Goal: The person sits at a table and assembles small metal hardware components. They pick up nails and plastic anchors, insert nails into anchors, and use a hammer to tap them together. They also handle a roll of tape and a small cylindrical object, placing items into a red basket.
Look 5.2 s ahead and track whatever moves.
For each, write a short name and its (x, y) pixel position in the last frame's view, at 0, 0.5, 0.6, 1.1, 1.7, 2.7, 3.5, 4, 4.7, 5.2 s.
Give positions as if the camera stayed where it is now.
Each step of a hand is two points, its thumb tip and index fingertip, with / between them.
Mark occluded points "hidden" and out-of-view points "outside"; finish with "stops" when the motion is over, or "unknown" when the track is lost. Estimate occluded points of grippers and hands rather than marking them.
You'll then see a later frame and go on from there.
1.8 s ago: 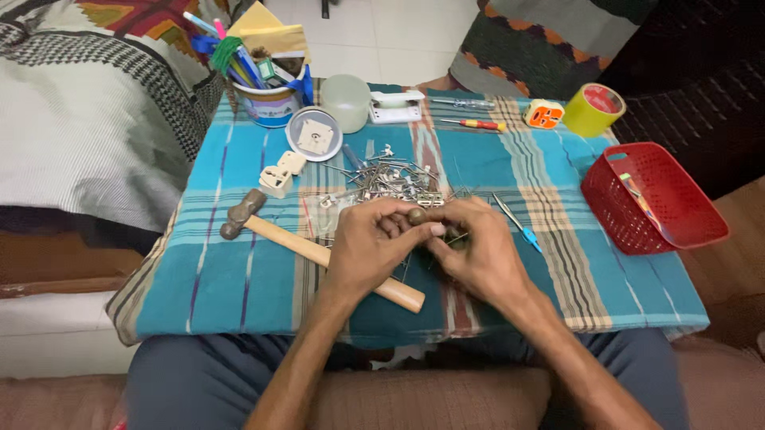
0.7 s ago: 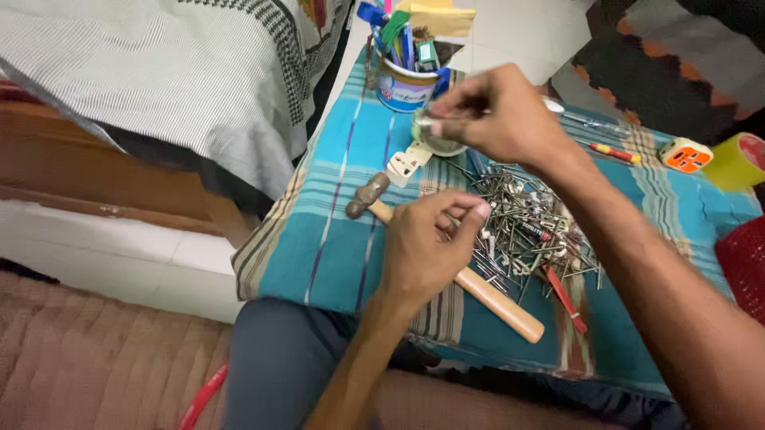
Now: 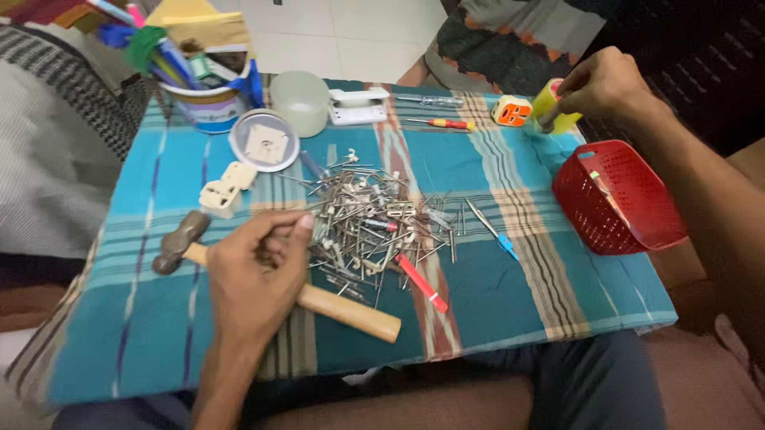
metal door stopper with ball tip: (549, 118) (530, 132) (535, 129) (549, 129) stops
metal tweezers with blue end: (493, 231) (493, 231) (493, 231) (493, 231) (493, 231) (489, 220) (421, 264) (411, 260) (401, 268) (499, 206)
left hand: (308, 223)/(301, 214) (315, 224)/(304, 214) (313, 225)/(304, 215) (316, 225)/(306, 214) (316, 229)/(308, 219) (308, 227)/(298, 206) (393, 260)/(384, 239) (384, 257)/(380, 233) (375, 251)/(352, 245) (338, 229)/(320, 217)
right hand: (566, 105)/(567, 88) (533, 133)/(540, 114) (539, 125)/(555, 104) (521, 186)/(526, 166) (526, 176)/(557, 128) (504, 213)/(512, 207) (405, 259)/(397, 256) (412, 260)/(409, 263) (402, 263)/(397, 277) (502, 212)/(509, 209)

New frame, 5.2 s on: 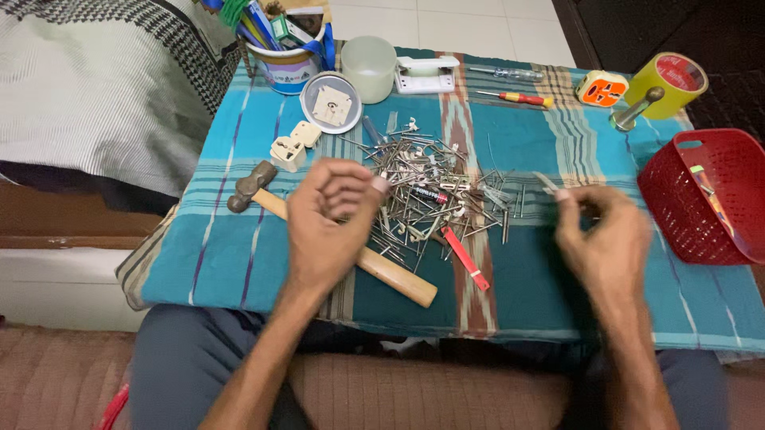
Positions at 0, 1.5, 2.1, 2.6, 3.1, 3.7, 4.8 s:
metal tweezers with blue end: (557, 191) (572, 225) (567, 215) (472, 218) (426, 232) (416, 235) (431, 227)
black and red battery: (429, 193) (456, 215) (437, 215) (419, 207) (399, 196) (399, 198) (407, 205)
left hand: (381, 188)/(366, 175) (450, 230)/(449, 212) (432, 221)/(446, 202) (411, 205)/(431, 180) (386, 191)/(402, 172) (383, 190)/(402, 175) (391, 200)/(397, 191)
right hand: (558, 197)/(568, 196) (474, 227)/(472, 196) (552, 214)/(570, 201) (472, 229)/(473, 217) (429, 245)/(427, 238) (418, 246)/(421, 248) (429, 233)/(432, 234)

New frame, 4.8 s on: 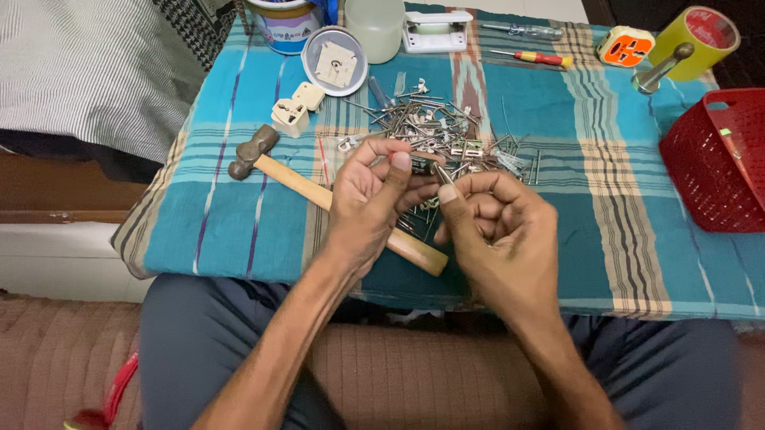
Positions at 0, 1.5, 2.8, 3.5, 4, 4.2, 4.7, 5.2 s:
metal tweezers with blue end: (449, 184) (433, 189) (441, 207) (430, 194) (436, 205) (435, 208) (445, 213) (457, 219)
black and red battery: (420, 165) (410, 156) (404, 150) (400, 146) (397, 142) (398, 145) (412, 153) (424, 164)
left hand: (403, 158)/(409, 150) (391, 151)/(410, 130) (386, 147)/(403, 110) (384, 142)/(402, 113) (385, 142)/(399, 108) (387, 142)/(400, 110) (408, 154)/(418, 115) (419, 164)/(431, 140)
right hand: (445, 193)/(447, 195) (434, 202)/(432, 174) (432, 205)/(432, 174) (436, 205)/(431, 172) (428, 205)/(428, 170) (425, 206)/(427, 171) (431, 204)/(429, 179) (439, 208)/(444, 184)

